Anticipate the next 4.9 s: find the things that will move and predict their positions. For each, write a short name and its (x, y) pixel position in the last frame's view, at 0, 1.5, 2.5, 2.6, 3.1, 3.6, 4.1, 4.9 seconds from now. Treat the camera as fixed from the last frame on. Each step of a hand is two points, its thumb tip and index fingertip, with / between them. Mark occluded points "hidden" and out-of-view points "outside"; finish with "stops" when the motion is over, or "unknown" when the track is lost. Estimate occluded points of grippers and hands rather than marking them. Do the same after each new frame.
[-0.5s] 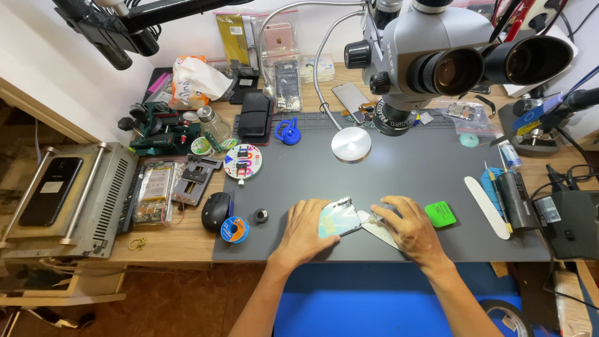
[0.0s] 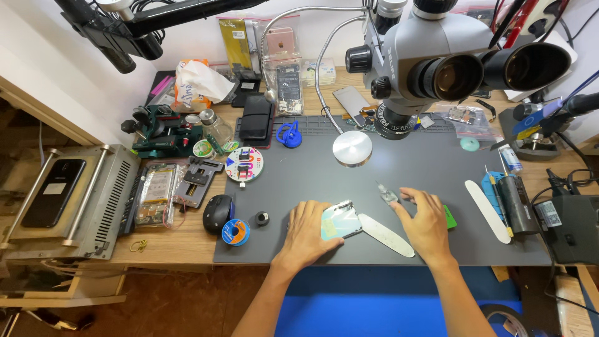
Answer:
small clear dropper bottle: (387, 196) (393, 181) stops
flat white pry tool: (386, 235) (377, 233) (374, 231) (374, 230) (369, 231) stops
left hand: (341, 244)/(329, 210) (341, 243)/(329, 208) (344, 241)/(328, 207) (348, 241)/(330, 207) (347, 241)/(329, 206) (349, 239)/(328, 204) stops
right hand: (392, 205)/(401, 194) (369, 221)/(369, 222) (373, 218)/(371, 227) (372, 218)/(370, 222) (366, 218)/(362, 220) (363, 211)/(358, 217) (361, 214)/(355, 219) (365, 223)/(360, 232)

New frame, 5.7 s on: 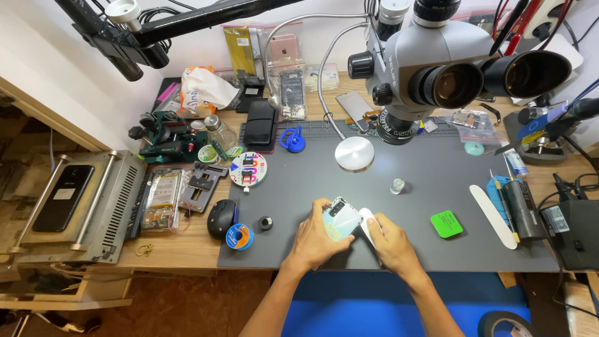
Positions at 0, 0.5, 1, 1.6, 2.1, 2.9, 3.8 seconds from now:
flat white pry tool: (373, 234) (366, 241) (363, 243) (362, 240) (361, 241) (359, 247) (413, 243)
left hand: (351, 239)/(330, 209) (347, 243)/(330, 207) (349, 245)/(332, 206) (348, 243)/(329, 205) (350, 243)/(330, 206) (346, 249)/(335, 209) (333, 223)/(318, 195)
right hand: (370, 220)/(375, 238) (362, 228)/(376, 244) (360, 233)/(372, 249) (359, 230)/(371, 247) (358, 230)/(367, 250) (353, 242)/(368, 255) (368, 238)/(370, 225)

